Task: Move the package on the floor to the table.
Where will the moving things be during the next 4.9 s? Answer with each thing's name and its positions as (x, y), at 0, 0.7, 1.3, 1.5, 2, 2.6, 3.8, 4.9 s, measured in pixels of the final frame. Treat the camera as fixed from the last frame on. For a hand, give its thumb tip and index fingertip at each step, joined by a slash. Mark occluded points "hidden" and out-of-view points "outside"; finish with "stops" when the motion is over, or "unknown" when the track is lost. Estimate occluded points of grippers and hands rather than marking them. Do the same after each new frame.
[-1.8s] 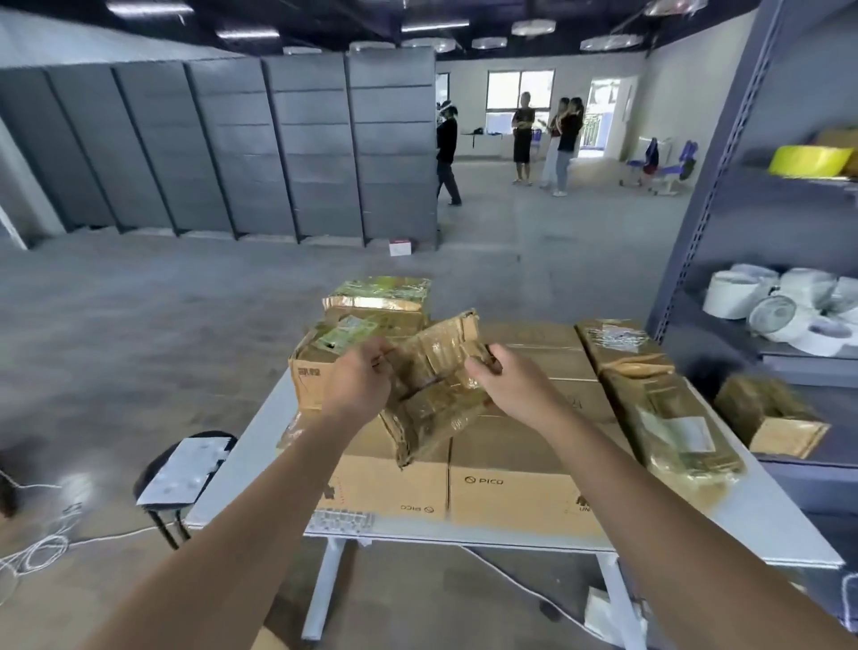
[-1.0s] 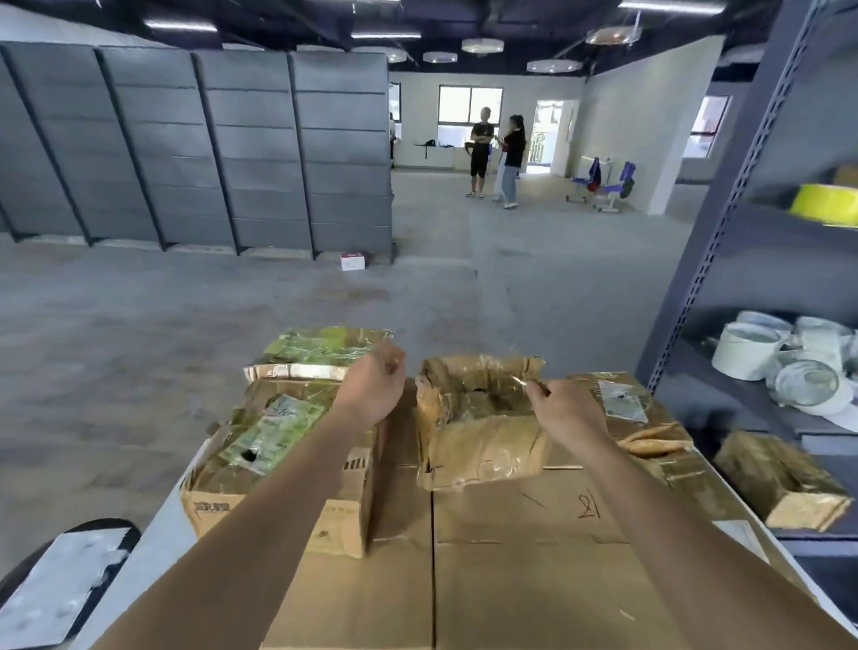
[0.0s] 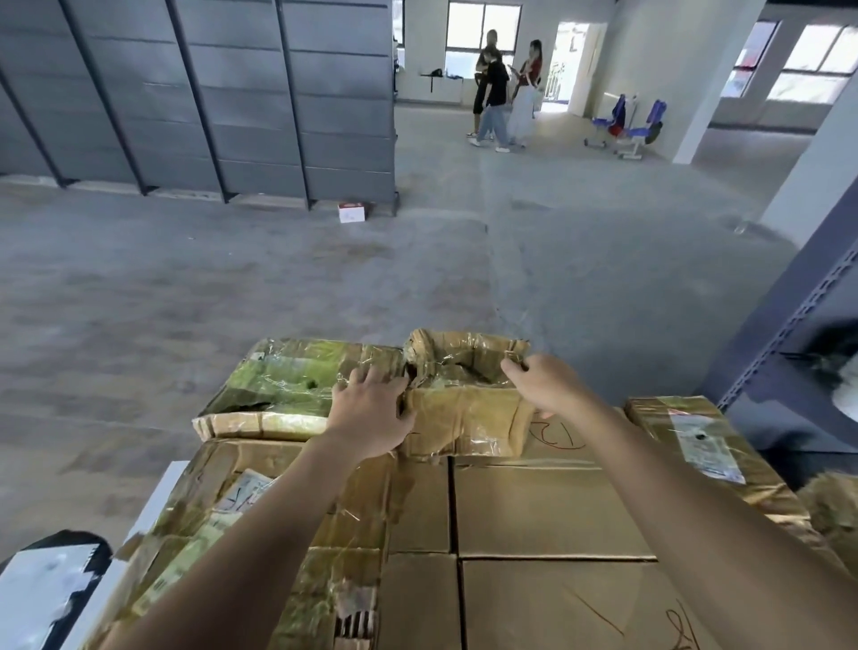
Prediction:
small crumpled taped cardboard box: (464, 393) (471, 391) (498, 389) (494, 396) (470, 421) (462, 401) (471, 387) (471, 387)
left hand: (414, 404)/(404, 378) (413, 386)/(405, 382) (427, 352)/(424, 386) (424, 332)/(424, 378) (415, 375)/(406, 349) (399, 378)/(404, 393) (266, 465)/(281, 460) unknown
right hand: (505, 359)/(524, 393) (520, 388)/(529, 391) (584, 324)/(566, 352) (536, 388)/(540, 352) (523, 375)/(520, 378) (507, 370)/(530, 344) (387, 443)/(385, 409) unknown

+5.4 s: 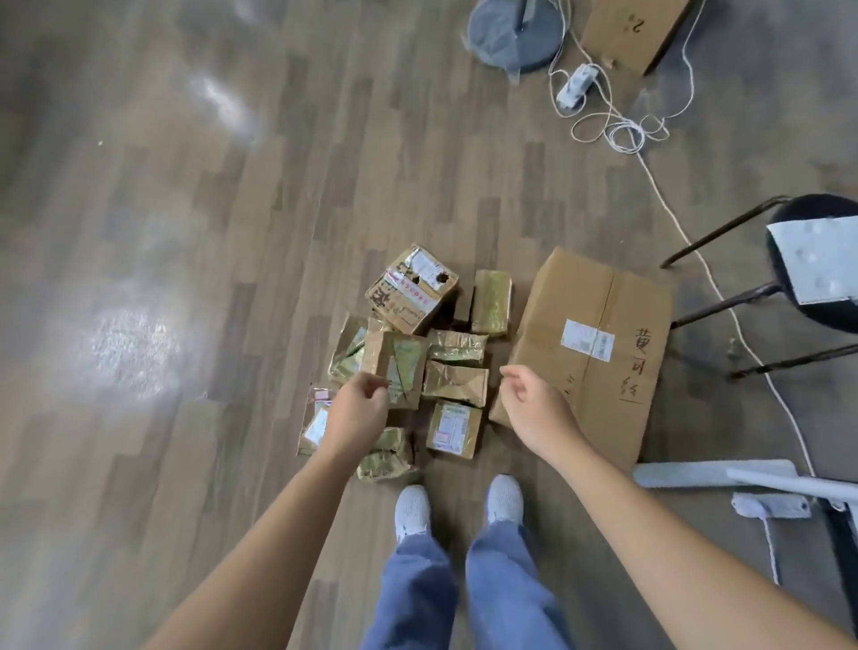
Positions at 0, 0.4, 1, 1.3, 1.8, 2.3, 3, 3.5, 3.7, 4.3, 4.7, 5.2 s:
cardboard box with yellow tape and slit label: (394, 367) (394, 367) (412, 378) (483, 366) hidden hidden hidden hidden hidden hidden hidden hidden
left hand: (376, 388)/(387, 382) (392, 370)/(370, 360) (397, 382)/(383, 361) (447, 376)/(444, 315) unknown
right hand: (508, 379)/(498, 369) (430, 367)/(429, 356) (439, 367)/(452, 356) (539, 360)/(581, 303) unknown

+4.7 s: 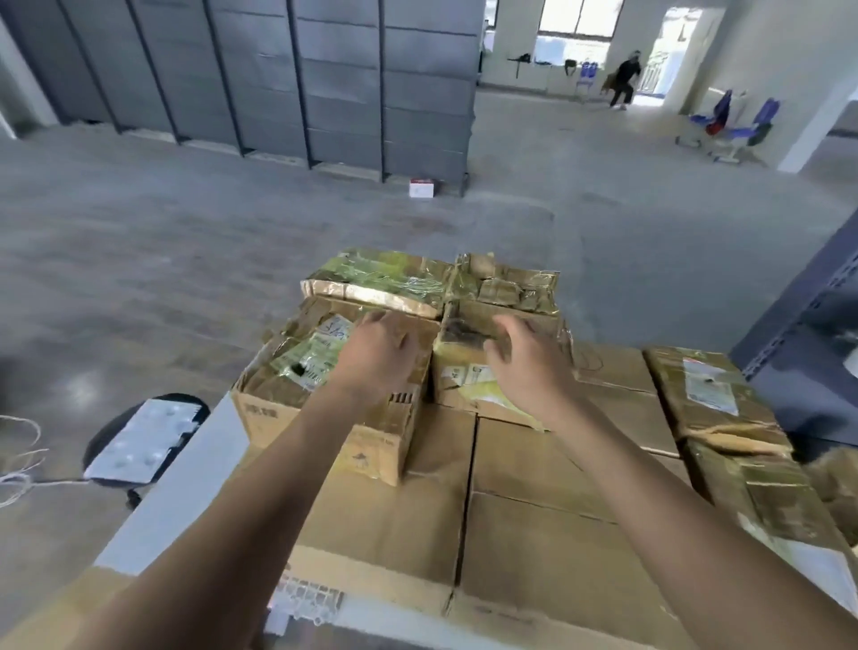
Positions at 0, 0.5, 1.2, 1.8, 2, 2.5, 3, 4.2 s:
cardboard box with red-lettered white tape: outside outside outside outside outside outside outside (406, 592)
left hand: (408, 330)/(410, 324) outside/(61, 634) unknown
right hand: (488, 335)/(493, 312) (166, 588)/(162, 544) outside outside outside outside outside outside/(639, 536)

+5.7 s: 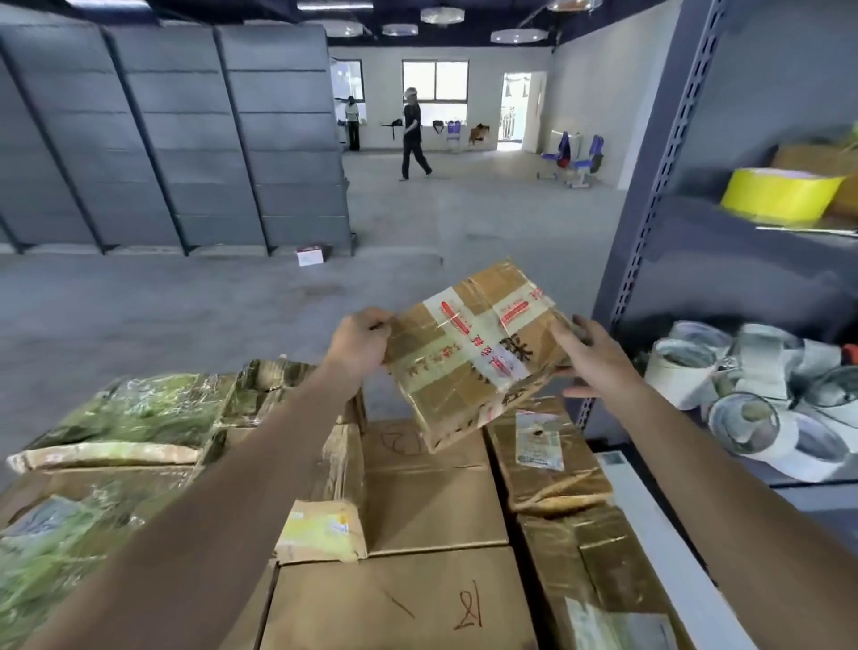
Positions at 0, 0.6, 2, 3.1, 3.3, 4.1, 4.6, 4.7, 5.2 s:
cardboard box with red-lettered white tape: (476, 351) (425, 385) (482, 405) (481, 442) (434, 442) (430, 446) stops
left hand: (382, 328)/(403, 322) (353, 339)/(347, 369) (398, 356)/(406, 369) (345, 377)/(356, 377) (342, 387)/(354, 371) (339, 402)/(344, 380) (314, 408)/(325, 388) (296, 415)/(309, 396) outside
right hand: (547, 320)/(568, 319) (489, 352)/(499, 381) (556, 424)/(558, 408) (494, 369)/(495, 390) (474, 374)/(474, 390) (433, 390)/(443, 376) (377, 413)/(388, 390) (353, 421)/(365, 398) outside

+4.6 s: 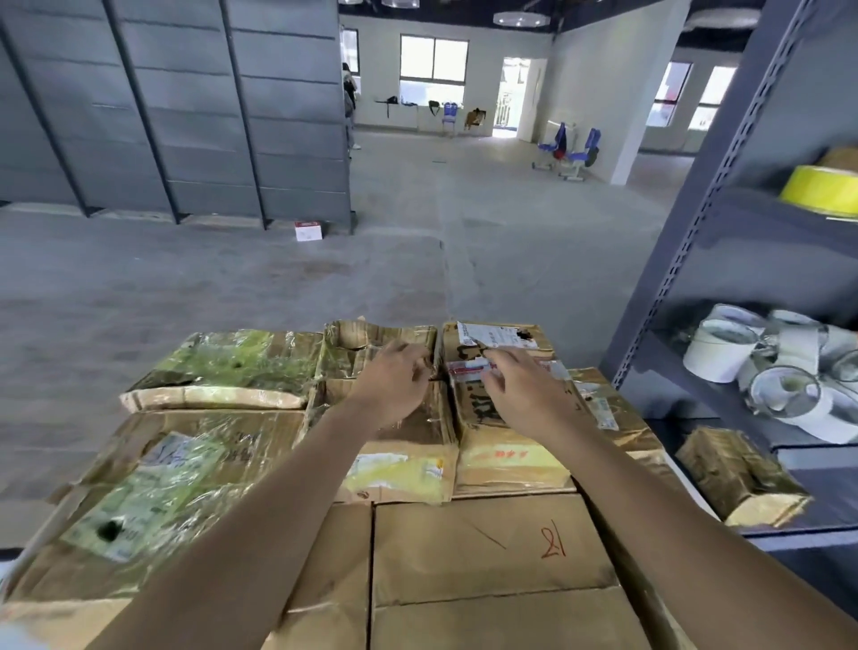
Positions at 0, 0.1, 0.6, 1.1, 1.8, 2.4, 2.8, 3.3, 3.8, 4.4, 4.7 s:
left hand: (427, 360)/(429, 344) (420, 364)/(422, 349) outside unknown
right hand: (485, 366)/(486, 348) (471, 372)/(472, 353) outside/(247, 583) unknown

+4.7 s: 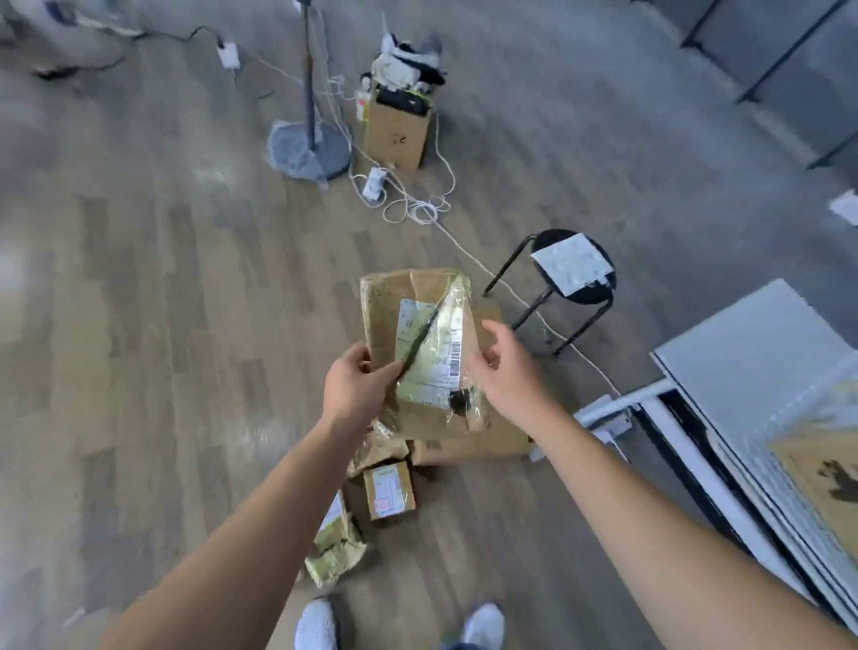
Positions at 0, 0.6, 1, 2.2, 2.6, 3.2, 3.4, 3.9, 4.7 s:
flat taped box with torn label and black blot: (424, 351) outside outside outside outside outside outside outside outside
left hand: (398, 366)/(390, 364) outside outside outside outside outside outside outside outside
right hand: (468, 348)/(482, 317) outside outside outside outside outside outside outside outside

